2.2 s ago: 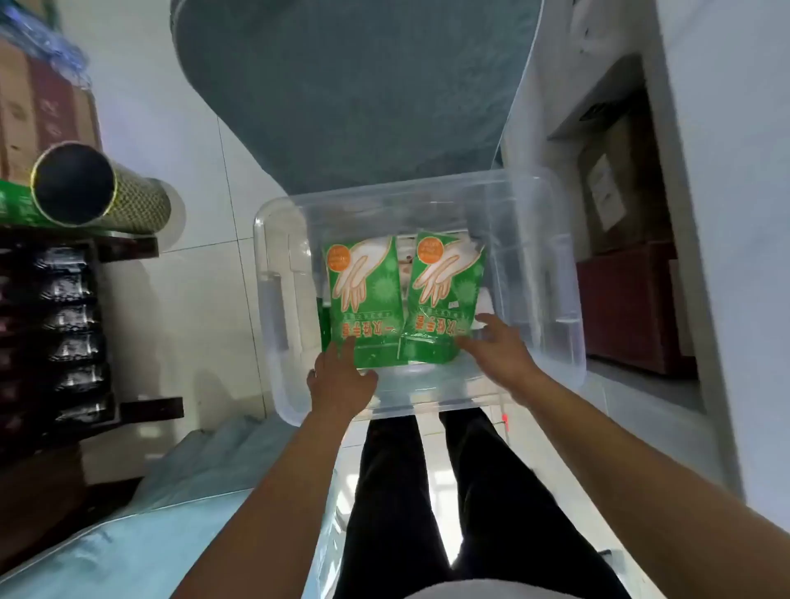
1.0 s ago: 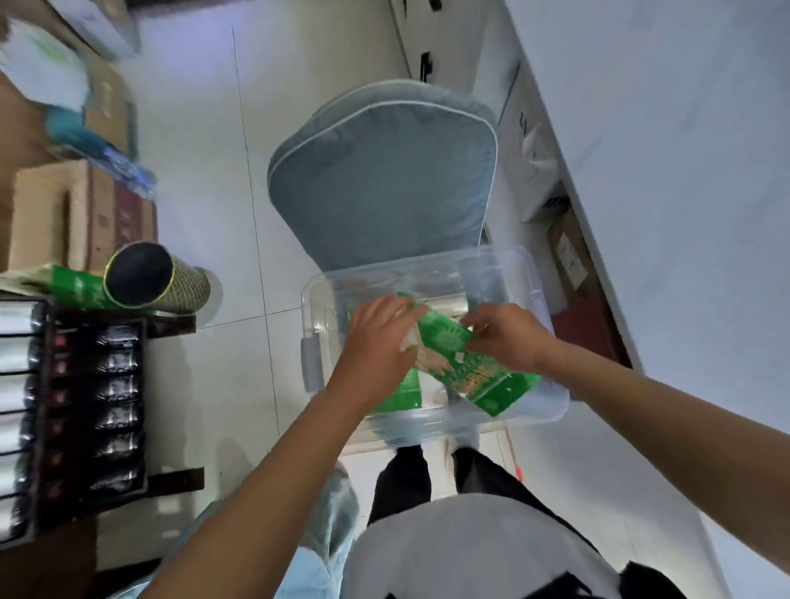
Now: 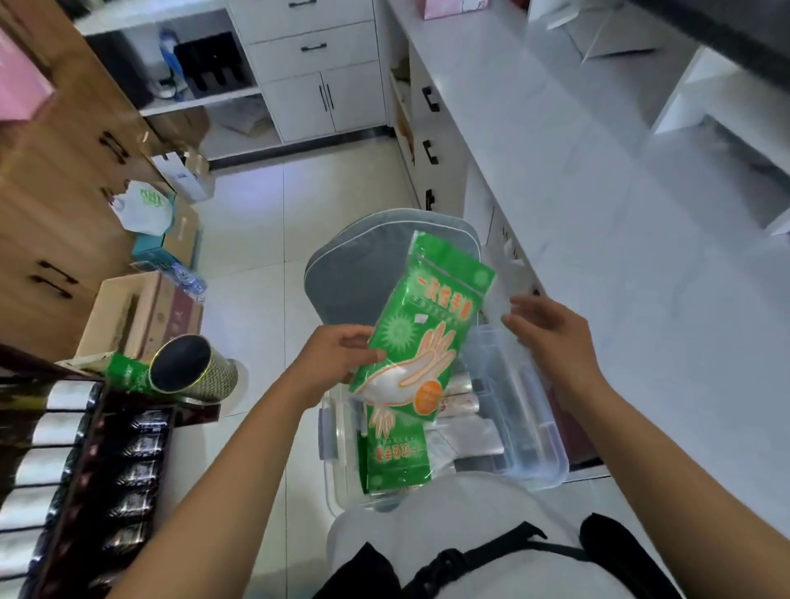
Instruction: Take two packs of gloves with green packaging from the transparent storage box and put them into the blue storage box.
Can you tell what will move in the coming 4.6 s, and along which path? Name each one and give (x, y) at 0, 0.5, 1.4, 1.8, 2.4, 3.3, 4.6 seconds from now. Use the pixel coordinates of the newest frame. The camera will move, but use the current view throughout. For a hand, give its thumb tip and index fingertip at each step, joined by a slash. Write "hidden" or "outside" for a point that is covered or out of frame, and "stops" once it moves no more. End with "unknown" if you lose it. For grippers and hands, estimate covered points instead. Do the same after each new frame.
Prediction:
green pack of disposable gloves: (422, 324) (453, 344) (491, 414) (506, 435) (549, 413) (515, 432) outside
green pack of disposable gloves: (395, 442) (395, 442) (395, 442) (410, 391) (455, 371) (381, 519) hidden
left hand: (384, 355)/(387, 334) (412, 387)/(417, 368) (406, 441)/(425, 422) (416, 432)/(420, 428) (437, 385)/(434, 385) (450, 406)/(473, 406) outside
right hand: (501, 316)/(507, 300) (509, 369)/(498, 347) (505, 433)/(505, 419) (520, 457)/(517, 442) (571, 443)/(569, 424) (570, 426)/(561, 420) outside

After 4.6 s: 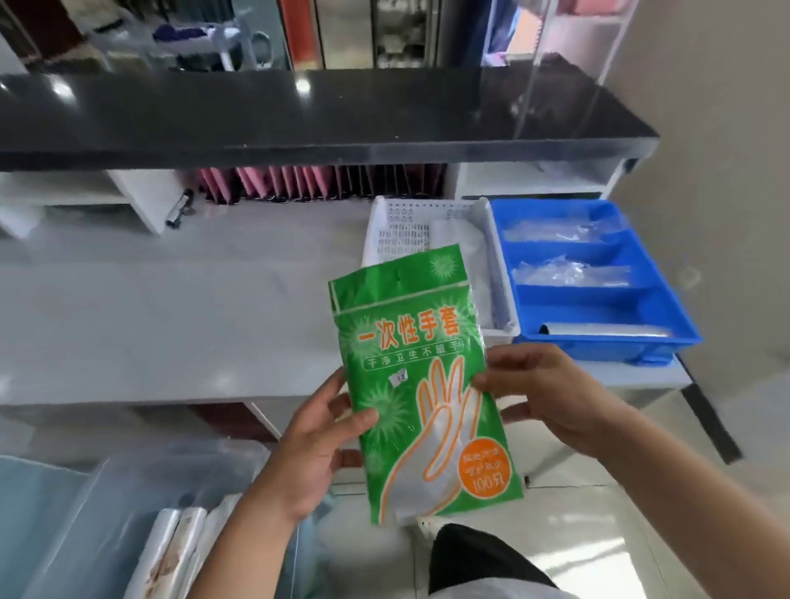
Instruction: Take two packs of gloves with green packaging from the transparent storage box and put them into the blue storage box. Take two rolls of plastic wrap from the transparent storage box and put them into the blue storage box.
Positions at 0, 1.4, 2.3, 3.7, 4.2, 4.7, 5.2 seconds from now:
green pack of disposable gloves: (423, 385) (557, 184) (535, 220) (544, 213) (545, 208) (545, 208) hidden
left hand: (381, 416)/(374, 364) (586, 217)/(574, 181) (528, 205)/(507, 173) (554, 216)/(545, 190) (560, 225)/(534, 206) (492, 331)/(439, 323) (321, 536)/(269, 521)
right hand: (479, 386)/(465, 375) (622, 137)/(602, 144) (586, 188)/(584, 182) (607, 215)/(606, 200) (623, 206)/(621, 190) (504, 307)/(487, 288) (345, 511)/(320, 460)

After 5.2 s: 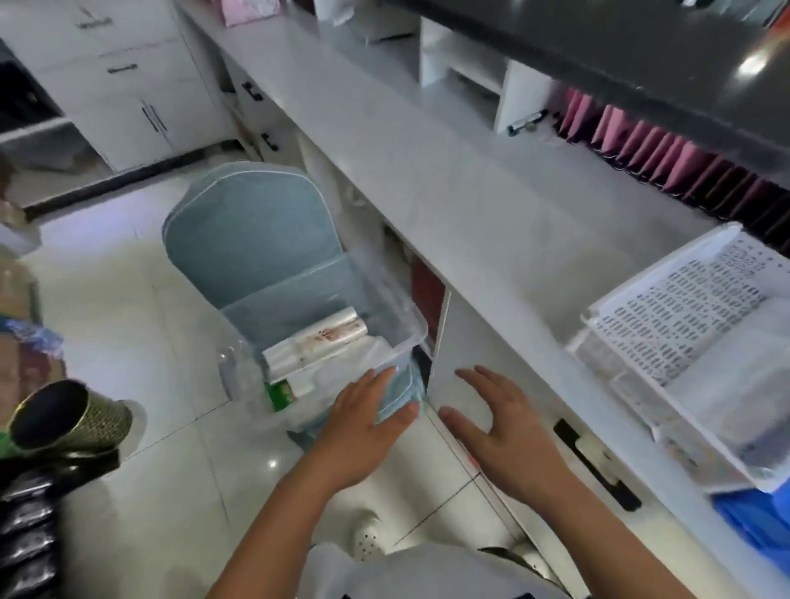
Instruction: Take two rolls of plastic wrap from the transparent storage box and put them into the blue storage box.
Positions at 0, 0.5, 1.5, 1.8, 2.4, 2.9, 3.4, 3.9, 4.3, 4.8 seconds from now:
white printed roll of plastic wrap: (331, 338) (331, 338) (331, 338) (331, 338) (328, 334) (299, 290) (289, 287) (293, 308) (339, 326) (367, 329)
left hand: (415, 401)/(395, 361) (300, 355)/(291, 340) (295, 367)/(291, 357) (298, 358)/(290, 352) (307, 352)/(298, 349) (292, 324)/(285, 327) (272, 267)/(267, 267) (274, 292)/(267, 294) (292, 326)/(295, 327) (320, 351)/(318, 340)
right hand: (442, 405)/(456, 362) (338, 347)/(348, 319) (339, 361)/(345, 355) (344, 333)/(356, 329) (343, 315)/(354, 314) (305, 254)/(315, 253) (260, 249)/(255, 241) (294, 301)/(289, 296) (329, 323)/(332, 320) (359, 322)/(361, 321)

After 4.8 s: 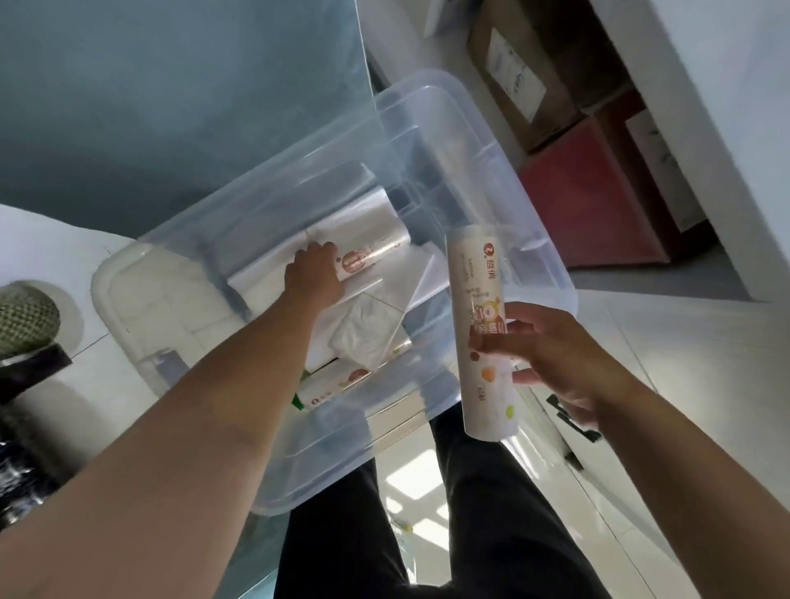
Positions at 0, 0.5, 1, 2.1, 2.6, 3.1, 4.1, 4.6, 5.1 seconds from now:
white printed roll of plastic wrap: (481, 331) (573, 333) (639, 490) outside outside outside outside stops
white printed roll of plastic wrap: (360, 253) (390, 266) (427, 422) hidden hidden hidden outside outside outside
left hand: (343, 284)/(333, 256) (391, 340)/(364, 306) (481, 520)/(411, 419) unknown
right hand: (475, 336)/(471, 318) (563, 356)/(555, 324) (606, 510)/(599, 430) outside outside outside outside outside outside

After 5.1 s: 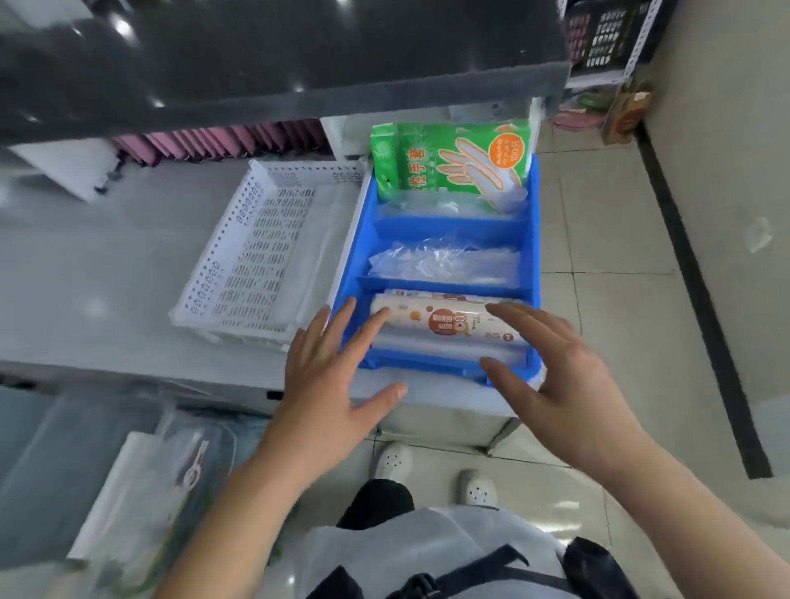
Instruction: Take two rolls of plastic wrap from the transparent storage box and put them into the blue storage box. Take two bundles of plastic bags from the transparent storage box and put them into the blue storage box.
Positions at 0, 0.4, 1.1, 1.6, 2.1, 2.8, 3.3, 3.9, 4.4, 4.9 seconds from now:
long bundle of plastic bags: hidden hidden (113, 528) (113, 528) (113, 528) (112, 513) (57, 525) outside outside outside
folded bundle of plastic bags: hidden hidden (153, 490) (153, 490) (153, 490) (153, 490) (148, 496) (72, 499) outside outside
left hand: (407, 381)/(392, 303) (240, 541)/(174, 482) outside outside (15, 570)/outside (86, 537)/(100, 520) (39, 557)/(39, 546) outside outside outside
right hand: (491, 369)/(491, 317) (234, 528)/(221, 460) outside outside outside/(6, 506) (115, 507)/(124, 491) (162, 483)/(141, 490) (85, 477)/(92, 479) outside outside

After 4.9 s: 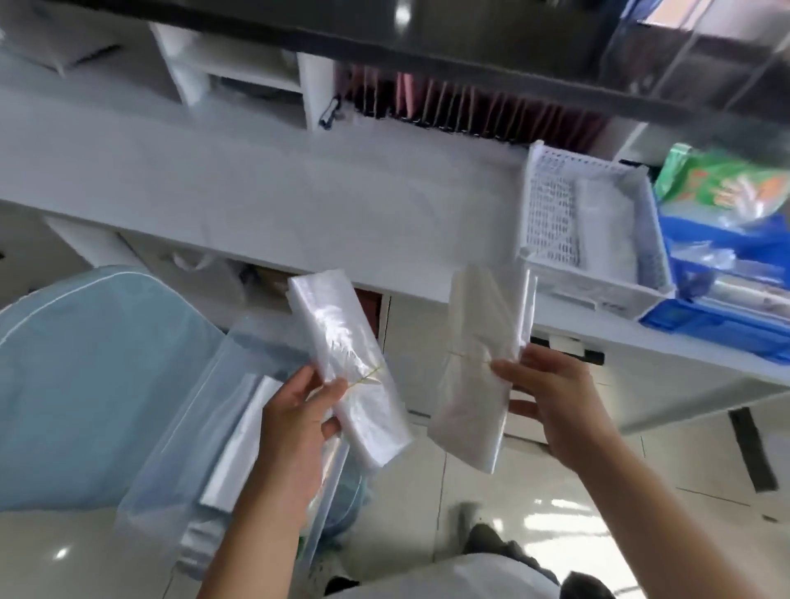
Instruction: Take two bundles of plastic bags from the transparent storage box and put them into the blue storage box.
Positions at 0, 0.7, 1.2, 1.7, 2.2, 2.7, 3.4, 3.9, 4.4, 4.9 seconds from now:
long bundle of plastic bags: (351, 371) (708, 328) (787, 254) outside outside outside outside outside (744, 223) (744, 230)
folded bundle of plastic bags: (481, 367) outside outside outside outside outside outside hidden hidden hidden
left hand: (351, 383)/(349, 357) (740, 335)/(717, 310) outside outside outside outside outside outside (744, 212)/(744, 211) (718, 212)/(722, 211)
right hand: (494, 366)/(493, 358) outside outside outside outside outside outside outside (777, 228)/(765, 208) outside

